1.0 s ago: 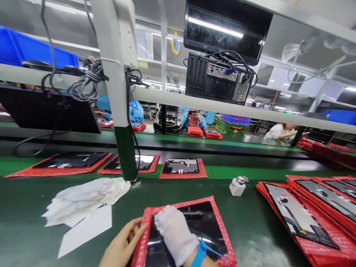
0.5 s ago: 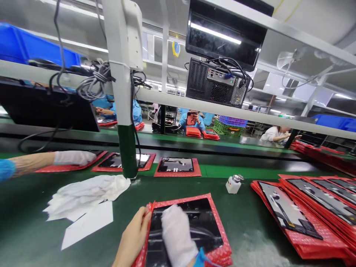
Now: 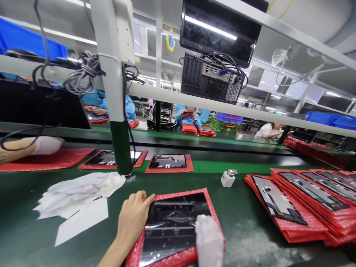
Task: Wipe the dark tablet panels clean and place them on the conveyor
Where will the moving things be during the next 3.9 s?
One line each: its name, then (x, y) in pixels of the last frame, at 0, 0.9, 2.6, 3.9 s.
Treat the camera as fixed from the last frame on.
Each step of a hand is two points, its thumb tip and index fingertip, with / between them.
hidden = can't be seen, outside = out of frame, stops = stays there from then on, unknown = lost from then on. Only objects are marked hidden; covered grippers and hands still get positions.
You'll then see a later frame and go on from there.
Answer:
dark tablet panel on red bubble sleeve: (175, 226) (182, 217) (171, 235) (175, 234)
left hand: (150, 200)/(154, 199) (161, 196)/(158, 187) (149, 221)/(152, 211) (152, 221)/(151, 210)

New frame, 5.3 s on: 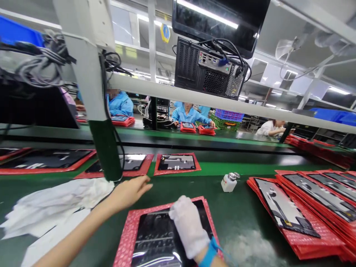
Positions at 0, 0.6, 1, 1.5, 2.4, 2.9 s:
dark tablet panel on red bubble sleeve: (170, 237) (171, 247) (171, 246) (174, 247) (173, 243) (168, 253)
small white wiping cloth: (175, 210) (196, 231) (211, 246) (166, 232) (184, 266) (178, 213)
left hand: (153, 185)/(149, 182) (138, 222)/(131, 233) (144, 222)/(140, 214) (149, 218)/(144, 206) (146, 225)/(153, 224) (142, 238)/(146, 225)

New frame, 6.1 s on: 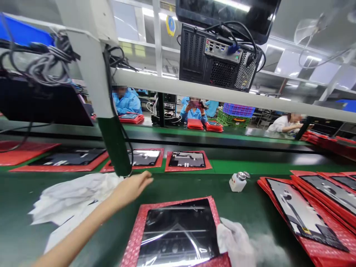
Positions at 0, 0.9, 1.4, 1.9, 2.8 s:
dark tablet panel on red bubble sleeve: (178, 234) (180, 236) (182, 239) (189, 235) (177, 250)
small white wiping cloth: (224, 236) (151, 247) (231, 223) (192, 202) (177, 213)
left hand: (156, 181)/(151, 177) (153, 220)/(149, 209) (149, 219)/(147, 202) (150, 225)/(159, 220) (151, 234)/(154, 217)
right hand: (225, 224)/(221, 220) (160, 246)/(153, 244) (230, 215)/(226, 221) (193, 197)/(190, 209) (179, 214)/(169, 211)

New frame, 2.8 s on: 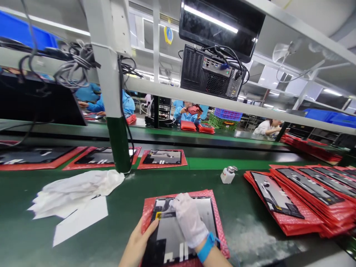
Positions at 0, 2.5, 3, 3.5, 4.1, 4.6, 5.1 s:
dark tablet panel on red bubble sleeve: (179, 230) (191, 192) (188, 171) (186, 155) stops
dark tablet panel on red bubble sleeve: hidden (200, 231) (200, 231) (200, 231) (181, 223) (182, 223) (185, 225)
small white wiping cloth: (177, 202) (224, 214) (194, 211) (167, 208) (166, 227) (165, 245) hidden
left hand: (159, 215)/(157, 205) (167, 185)/(164, 178) unknown
right hand: (179, 203)/(170, 201) (225, 205)/(221, 200) unknown

